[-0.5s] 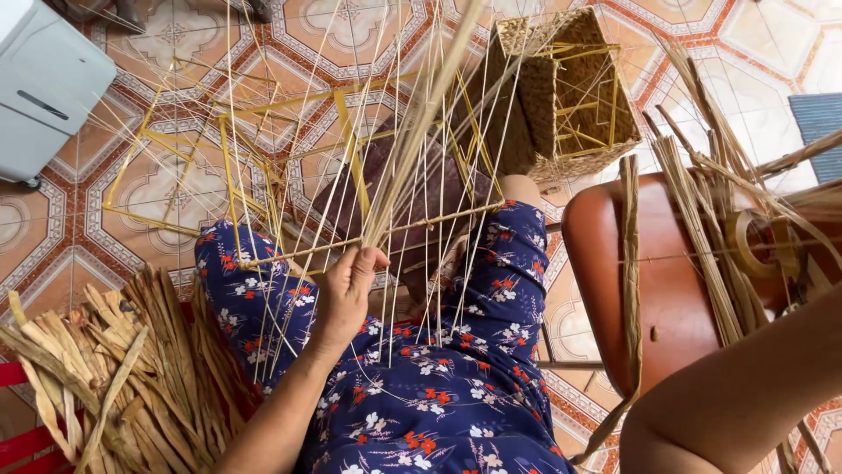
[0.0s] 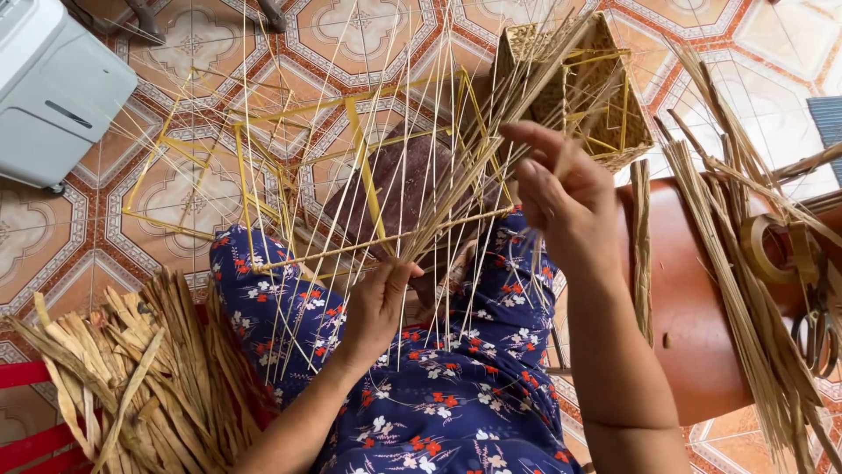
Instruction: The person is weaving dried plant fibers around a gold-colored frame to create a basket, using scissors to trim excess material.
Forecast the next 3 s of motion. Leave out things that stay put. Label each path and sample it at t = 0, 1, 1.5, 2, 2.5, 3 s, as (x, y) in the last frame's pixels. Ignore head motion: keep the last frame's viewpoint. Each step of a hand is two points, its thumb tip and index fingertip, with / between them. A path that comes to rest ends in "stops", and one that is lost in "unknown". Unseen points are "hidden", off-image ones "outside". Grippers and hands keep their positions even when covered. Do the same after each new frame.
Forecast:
bundle of thin dried fiber strips: (484, 151) (473, 148) (464, 149) (486, 155) (492, 151) (493, 159)
small bunch of thin fiber strands: (560, 165) (626, 197) (576, 176) (515, 150) (540, 130) (536, 130)
left hand: (404, 271)/(418, 273) (404, 270)/(419, 261) (400, 263)/(411, 252) (401, 267)/(401, 246) (395, 264)/(393, 236) (395, 264)/(393, 238)
right hand: (529, 167)/(514, 135) (703, 102)/(674, 114) unknown

